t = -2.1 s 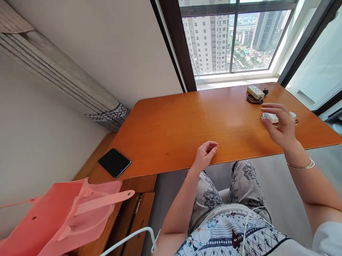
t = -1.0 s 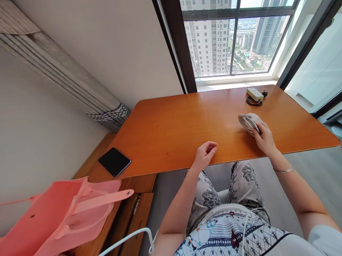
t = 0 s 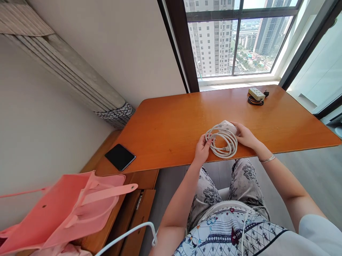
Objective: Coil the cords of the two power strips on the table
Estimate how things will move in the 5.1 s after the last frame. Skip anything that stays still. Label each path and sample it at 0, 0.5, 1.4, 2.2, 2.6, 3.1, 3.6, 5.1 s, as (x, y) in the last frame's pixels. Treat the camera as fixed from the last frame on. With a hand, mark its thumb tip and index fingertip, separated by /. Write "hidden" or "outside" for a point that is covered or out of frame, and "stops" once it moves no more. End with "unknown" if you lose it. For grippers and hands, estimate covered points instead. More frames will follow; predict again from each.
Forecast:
white power strip with white cord: (226, 132) (256, 113) (290, 114) (262, 121) (265, 122) (265, 121) (260, 119) (256, 119)
left hand: (212, 138)/(212, 136) (177, 121)/(176, 121) (132, 127)/(136, 130) (211, 126)/(210, 118) (236, 144)/(242, 136) (203, 134)/(210, 132) (240, 176)/(241, 168) (171, 125)/(167, 116)
right hand: (231, 134)/(229, 124) (256, 118)/(259, 111) (286, 117)/(290, 117) (260, 124)/(265, 119) (232, 139)/(230, 140) (252, 126)/(248, 128) (265, 114)/(263, 117) (253, 120)/(254, 113)

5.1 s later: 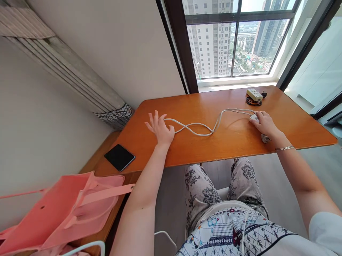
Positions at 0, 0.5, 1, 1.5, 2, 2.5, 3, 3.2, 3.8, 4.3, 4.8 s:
white power strip with white cord: (254, 119) (265, 118) (286, 118) (287, 121) (284, 123) (285, 122) (285, 122) (289, 123) (288, 124) (288, 125) (283, 121)
left hand: (170, 126)/(167, 117) (165, 120)/(159, 126) (160, 132)/(157, 134) (158, 124)/(158, 129) unknown
right hand: (251, 120)/(252, 114) (265, 123)/(267, 114) (283, 122)/(287, 112) (287, 113)/(284, 117) (287, 119)/(286, 121) (288, 117)/(289, 120) (290, 117)/(290, 119) (293, 117)/(293, 119) (275, 122)/(275, 119) (278, 116)/(280, 109) (276, 115)/(278, 109)

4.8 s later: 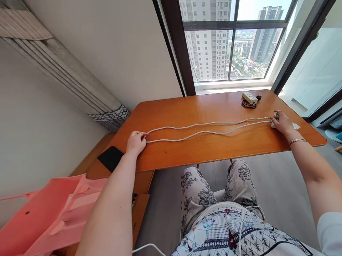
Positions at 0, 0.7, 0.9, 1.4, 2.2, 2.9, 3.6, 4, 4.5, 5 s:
white power strip with white cord: (276, 123) (275, 120) (274, 120) (283, 122) stops
pale yellow power strip with black cord: (250, 99) (250, 99) (250, 99) (249, 98) (240, 103) (233, 114) (306, 108) (298, 120) (297, 120) (291, 119)
left hand: (144, 138)/(149, 136) (144, 138)/(145, 136) (145, 135)/(147, 135) (202, 132)/(203, 129) (203, 124)/(202, 117) (199, 98)/(199, 98) (125, 118)/(123, 125) (143, 127)/(139, 133) (153, 125)/(151, 125) (200, 139)/(195, 118)
right hand: (271, 117)/(273, 111) (268, 123)/(274, 115) (267, 123)/(271, 113) (248, 109)/(248, 104) (246, 83)/(243, 87) (232, 77)/(228, 84) (302, 81)/(299, 78) (280, 109)/(278, 108) (263, 121)/(261, 114) (218, 138)/(215, 116)

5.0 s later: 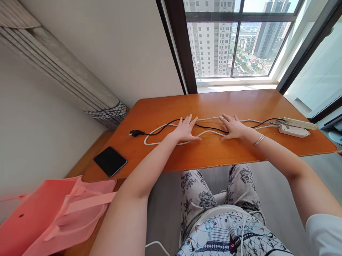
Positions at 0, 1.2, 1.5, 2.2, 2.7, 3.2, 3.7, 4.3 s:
white power strip with white cord: (293, 131) (294, 132) (295, 133) (298, 134) (282, 137) (245, 126) (248, 146) (249, 150)
pale yellow power strip with black cord: (300, 124) (301, 123) (301, 124) (302, 123) (281, 123) (251, 122) (221, 128) (252, 122)
left hand: (201, 141)/(197, 117) (188, 135)/(186, 134) (187, 146)/(190, 140) (148, 96)/(153, 102) (147, 91)/(151, 93) (230, 141)/(224, 124) (218, 137)/(218, 133) (218, 134)/(213, 131)
right hand: (220, 140)/(218, 117) (237, 101)/(237, 99) (245, 91)/(244, 88) (231, 120)/(230, 113) (247, 130)/(245, 126) (226, 137)/(228, 134) (223, 134)/(222, 125) (222, 132)/(229, 134)

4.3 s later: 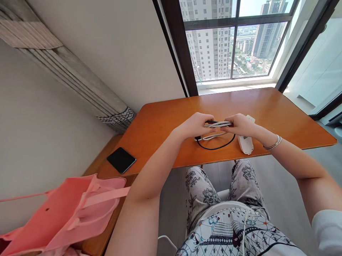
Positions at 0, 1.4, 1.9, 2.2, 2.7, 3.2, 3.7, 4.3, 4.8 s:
white power strip with white cord: (246, 144) (243, 145) (242, 148) (243, 147) (243, 160) (223, 166) (222, 167) (222, 170) (226, 169)
pale yellow power strip with black cord: (250, 119) (253, 119) (251, 121) (243, 134) (239, 141) (236, 142) (234, 142) (236, 138) (236, 140)
left hand: (217, 131)/(212, 129) (220, 124)/(224, 116) (219, 114)/(217, 104) (218, 116)/(214, 99) (225, 122)/(222, 101) (225, 127)/(222, 104) (209, 124)/(217, 114) (208, 116)/(204, 123) (218, 128)/(220, 119)
right hand: (221, 129)/(228, 131) (227, 120)/(232, 124) (220, 124)/(229, 130) (222, 117)/(231, 132) (213, 131)/(208, 118) (218, 132)/(212, 126) (216, 122)/(212, 119) (215, 119)/(219, 118) (212, 126)/(213, 130)

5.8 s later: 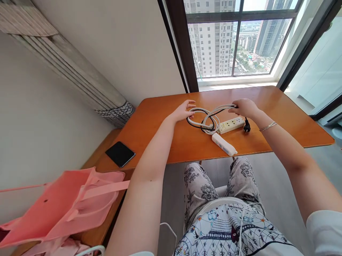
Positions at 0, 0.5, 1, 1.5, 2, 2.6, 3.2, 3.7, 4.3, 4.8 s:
white power strip with white cord: (224, 144) (226, 148) (227, 146) (216, 134) (192, 124) (175, 121) (141, 125) stops
pale yellow power strip with black cord: (231, 124) (228, 128) (227, 128) (222, 129) (201, 130) (183, 124) (153, 127) stops
left hand: (195, 115)/(196, 105) (199, 115)/(196, 112) (223, 153)/(219, 138) (211, 135)/(204, 126) (210, 140)/(199, 124) (187, 132)/(181, 125) (177, 127)/(172, 116) (210, 128)/(211, 126) stops
right hand: (228, 109)/(234, 112) (225, 118)/(223, 111) (228, 121)/(229, 121) (223, 123)/(225, 120) (207, 131)/(204, 132) (227, 120)/(226, 121) (224, 126)/(222, 126) stops

